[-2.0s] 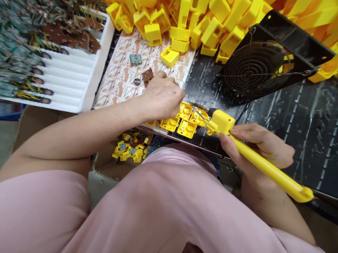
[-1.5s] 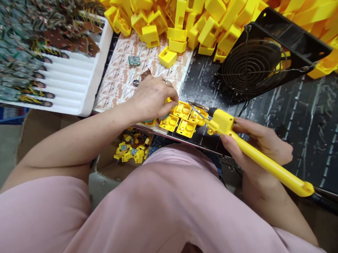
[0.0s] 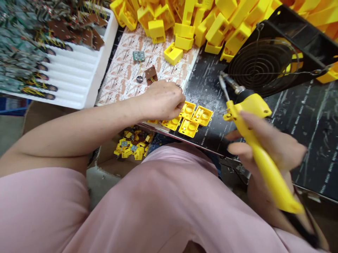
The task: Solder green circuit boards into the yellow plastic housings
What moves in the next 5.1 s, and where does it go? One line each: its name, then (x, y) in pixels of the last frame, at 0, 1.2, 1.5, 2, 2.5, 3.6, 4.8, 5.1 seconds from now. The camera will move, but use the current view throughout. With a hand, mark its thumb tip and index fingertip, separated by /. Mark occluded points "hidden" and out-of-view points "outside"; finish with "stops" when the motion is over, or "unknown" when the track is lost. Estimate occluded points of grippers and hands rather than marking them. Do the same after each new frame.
yellow soldering gun: hidden (209, 123) (205, 122) (222, 122) (231, 129) (228, 157) (244, 160) (244, 155)
yellow plastic housing: (189, 127) (189, 127) (187, 125) (185, 119) stops
yellow plastic housing: (203, 116) (192, 111) (192, 109) (195, 103) stops
brown circuit board with wires: (151, 74) (153, 73) (147, 61) hidden hidden hidden hidden hidden
green circuit board: hidden (159, 109) (159, 109) (166, 117) (169, 117) hidden hidden hidden
left hand: (176, 107)/(176, 109) (154, 70)/(149, 69) (149, 51)/(148, 49) (157, 120)/(159, 118) (173, 105)/(172, 108) (179, 110)/(177, 113) (180, 111)/(177, 113) (181, 112)/(177, 113)

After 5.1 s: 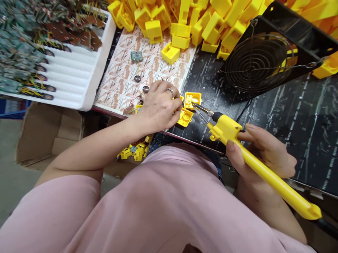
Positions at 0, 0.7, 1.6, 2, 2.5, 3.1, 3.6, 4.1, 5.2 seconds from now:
yellow soldering gun: (243, 150) (240, 147) (248, 153) (233, 162) (227, 166) (234, 163) (226, 122) (209, 94) (264, 140)
yellow plastic housing: (193, 100) (193, 100) (193, 100) (193, 100) (193, 100) (193, 100) (193, 100) (193, 100) (189, 107)
left hand: (179, 110)/(176, 111) (170, 101)/(163, 103) (174, 112)/(173, 115) (177, 113)/(172, 116) (177, 113)/(172, 117) (177, 113)/(171, 118) (172, 104)/(171, 103) (166, 87)/(163, 86) (178, 96)/(179, 97)
right hand: (225, 138)/(251, 123) (225, 136)/(241, 125) (229, 144)/(246, 130) (212, 152)/(221, 152) (204, 155)/(215, 159) (223, 156)/(222, 155) (210, 126)/(207, 115) (195, 110)/(191, 94) (241, 136)/(272, 107)

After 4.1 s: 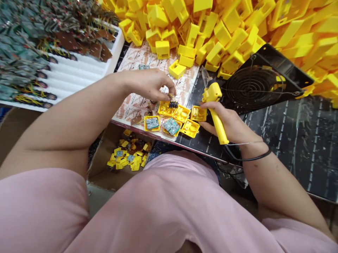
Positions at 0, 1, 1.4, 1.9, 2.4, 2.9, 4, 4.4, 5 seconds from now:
yellow soldering gun: (214, 109) (267, 152) (258, 153) (236, 152) (248, 157) (250, 159) (258, 159) (245, 159) (255, 157)
left hand: (174, 100)/(170, 98) (186, 108)/(186, 109) (187, 110)/(183, 113) (189, 110)/(184, 112) (190, 111)/(185, 113) (188, 113)/(186, 116) (185, 115)/(182, 119) stops
right hand: (201, 122)/(199, 108) (247, 147)/(270, 124) (239, 142)/(264, 129) (218, 142)/(230, 147) (228, 146)/(238, 149) (229, 149)/(245, 144) (232, 146)/(244, 150) (221, 149)/(234, 155) (228, 147)/(240, 150)

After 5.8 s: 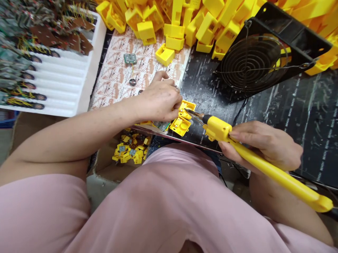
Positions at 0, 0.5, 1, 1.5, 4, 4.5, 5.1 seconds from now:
yellow soldering gun: (243, 150) (232, 149) (245, 146) (240, 143) (237, 125) (244, 134) (240, 139)
yellow housing with circuit board: (146, 123) (146, 123) (146, 123) (146, 123) (146, 123) (139, 135) hidden
yellow plastic housing: (163, 126) (163, 126) (163, 126) (163, 126) (163, 126) (150, 135) hidden
yellow plastic housing: (180, 126) (180, 126) (180, 126) (180, 126) (180, 126) (160, 137) hidden
yellow plastic housing: hidden hidden hidden hidden (149, 102) (127, 102) hidden
yellow plastic housing: hidden hidden hidden hidden (167, 109) (153, 120) hidden
yellow plastic housing: (187, 110) (187, 110) (187, 110) (187, 110) (187, 110) (162, 118) hidden
left hand: (176, 107)/(172, 110) (176, 107)/(172, 111) (176, 108)/(172, 110) (179, 97)/(178, 102) (150, 92)/(162, 79) (153, 134)/(168, 124) (187, 45)/(176, 16)
right hand: (216, 140)/(225, 139) (210, 143)/(220, 148) (220, 137)/(230, 132) (222, 135)/(242, 116) (217, 127)/(211, 123) (219, 135)/(218, 130) (221, 134)/(215, 135)

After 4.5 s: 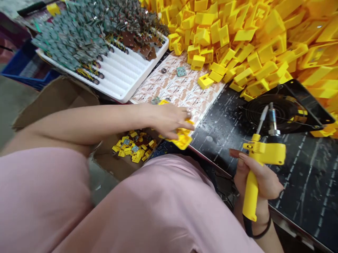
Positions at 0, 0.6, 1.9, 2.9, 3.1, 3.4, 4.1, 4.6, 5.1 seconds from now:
yellow soldering gun: (259, 163) (258, 165) (235, 146) (219, 134) (220, 134) (221, 135) (235, 117) (227, 117) (230, 118)
yellow plastic housing: hidden hidden (201, 132) (189, 122) (186, 124) (191, 130) (204, 137) stops
yellow plastic housing: hidden hidden (215, 143) (204, 134) (203, 135) (204, 135) (217, 145) stops
yellow plastic housing: hidden hidden (211, 92) (211, 92) (211, 92) (211, 92) (207, 98) (210, 118) (215, 123)
yellow plastic housing: hidden hidden (192, 72) (192, 72) (192, 72) (192, 72) (192, 72) (194, 70) (199, 119)
left hand: (176, 137)/(190, 133) (223, 80)/(222, 60) (199, 136)/(213, 119) (189, 126)/(190, 108) (186, 130)/(191, 116) (187, 136)/(197, 116) (210, 97)/(214, 95) (195, 77)/(193, 75) (205, 110)/(196, 114)
right hand: (234, 158)/(234, 153) (241, 155)/(236, 155) (210, 148)/(219, 138) (200, 141)/(206, 128) (201, 142)/(207, 129) (200, 142)/(206, 129) (219, 126)/(221, 116) (210, 125)/(213, 114) (214, 125)/(215, 114)

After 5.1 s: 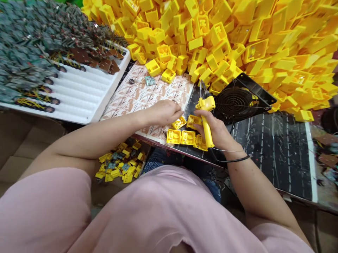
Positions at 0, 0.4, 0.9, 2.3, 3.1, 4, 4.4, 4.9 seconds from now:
yellow soldering gun: (205, 115) (211, 122) (223, 138) (215, 139) (212, 141) (216, 140) (207, 142) (240, 156)
green circuit board: (149, 81) (149, 81) (151, 81) (182, 145) (182, 147) (184, 146) (176, 148) hidden
yellow plastic housing: (203, 125) (203, 128) (205, 131) hidden hidden hidden hidden (206, 136)
left hand: (182, 112)/(176, 117) (178, 125)/(186, 116) (149, 79)/(145, 79) (174, 140)/(174, 123) (178, 141)/(178, 130) (168, 142)/(177, 132) (178, 138)/(181, 132) (166, 121)/(167, 120)
right hand: (194, 125)/(192, 114) (199, 130)/(196, 119) (207, 142)/(208, 133) (188, 143)/(200, 138) (188, 144)/(200, 139) (190, 145)/(204, 138) (183, 147)/(193, 141) (230, 164)/(246, 126)

